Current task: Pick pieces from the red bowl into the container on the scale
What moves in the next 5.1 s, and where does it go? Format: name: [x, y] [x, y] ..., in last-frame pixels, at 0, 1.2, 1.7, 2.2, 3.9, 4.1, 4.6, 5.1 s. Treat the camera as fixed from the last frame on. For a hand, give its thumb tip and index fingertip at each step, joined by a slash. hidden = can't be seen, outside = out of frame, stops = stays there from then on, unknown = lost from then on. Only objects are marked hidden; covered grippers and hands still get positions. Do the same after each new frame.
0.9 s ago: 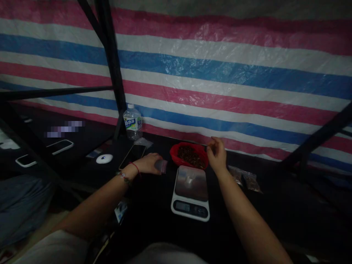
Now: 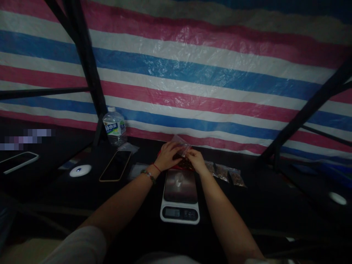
small clear zip bag: [180, 144] [180, 155] [179, 155] [180, 157] [156, 169] [155, 169] [153, 171] [150, 172]
small clear cup: [179, 178] [179, 178] [179, 178] [179, 178] [179, 178] [174, 179] [176, 161] [166, 150]
left hand: [181, 159]/[183, 148] [179, 158]/[179, 162] [178, 157]/[179, 161] [178, 158]/[177, 161] [157, 178]/[166, 161] [173, 188]/[180, 168] [177, 167]/[174, 166] [170, 154]/[169, 152]
right hand: [185, 153]/[184, 154] [179, 161]/[178, 164] [178, 161]/[178, 164] [185, 158]/[185, 161] [184, 163]/[181, 158] [181, 166]/[183, 161] [182, 163]/[181, 160] unknown

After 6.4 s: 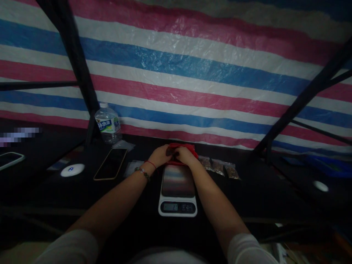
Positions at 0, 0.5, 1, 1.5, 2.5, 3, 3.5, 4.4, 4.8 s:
right hand: [177, 156]/[172, 155] [175, 151]/[172, 148] [180, 150]/[174, 149] [176, 160]/[173, 158] unknown

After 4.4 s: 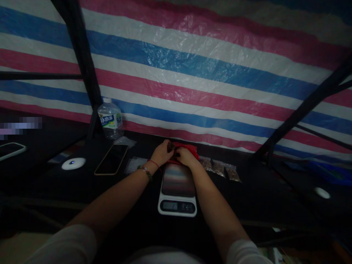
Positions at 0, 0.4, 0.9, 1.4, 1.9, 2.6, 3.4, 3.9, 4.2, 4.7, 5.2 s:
small clear zip bag: hidden hidden hidden hidden hidden hidden [148, 166] [149, 165] [156, 147] [177, 150] [170, 145]
small clear cup: [170, 147] [172, 149] [173, 151] [172, 151] [172, 151] [173, 150] [181, 175] stops
left hand: [174, 150]/[172, 145] [174, 154]/[173, 147] [175, 155]/[177, 149] [175, 154]/[174, 148] [175, 154]/[173, 148] [175, 153]/[175, 145] [157, 163]/[159, 157] [148, 176]/[155, 162] [161, 158]/[164, 144] [181, 157]/[184, 145] [175, 150]/[173, 141]
right hand: [177, 157]/[173, 155] [181, 148]/[178, 147] [176, 149]/[172, 148] [177, 149]/[173, 147] [179, 149]/[175, 147] [184, 147]/[178, 143] [185, 153]/[180, 153] [184, 150]/[178, 148] [181, 148]/[177, 145] [176, 153]/[175, 150] [179, 157]/[176, 155]

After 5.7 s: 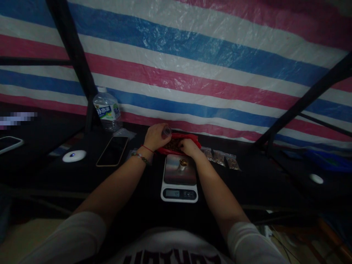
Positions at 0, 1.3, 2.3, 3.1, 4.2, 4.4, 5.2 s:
right hand: [181, 148]/[177, 148] [183, 162]/[178, 160] [183, 168]/[180, 157] [183, 149]/[180, 149] [181, 164]/[182, 165] [181, 165]/[180, 163] [188, 160]/[187, 162]

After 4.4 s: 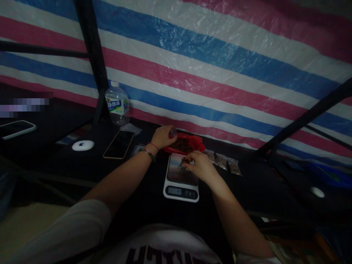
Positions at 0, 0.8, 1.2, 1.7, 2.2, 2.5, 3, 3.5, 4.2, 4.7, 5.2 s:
right hand: [185, 164]/[184, 162] [193, 160]/[191, 161] [195, 167]/[192, 167] [197, 153]/[196, 151] [188, 159]/[185, 159] [192, 155]/[189, 155] [189, 156]/[189, 159] [195, 147]/[192, 147] [181, 145]/[177, 146] [188, 153]/[186, 153] [187, 158]/[182, 160]

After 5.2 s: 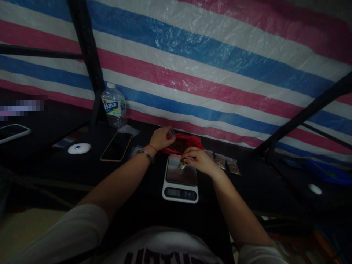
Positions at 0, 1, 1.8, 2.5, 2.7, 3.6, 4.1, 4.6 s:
right hand: [185, 159]/[180, 161] [177, 146]/[172, 146] [185, 153]/[183, 153] [183, 156]/[182, 160] [184, 154]/[183, 158] [187, 145]/[183, 150] [179, 147]/[176, 147] [184, 144]/[181, 144]

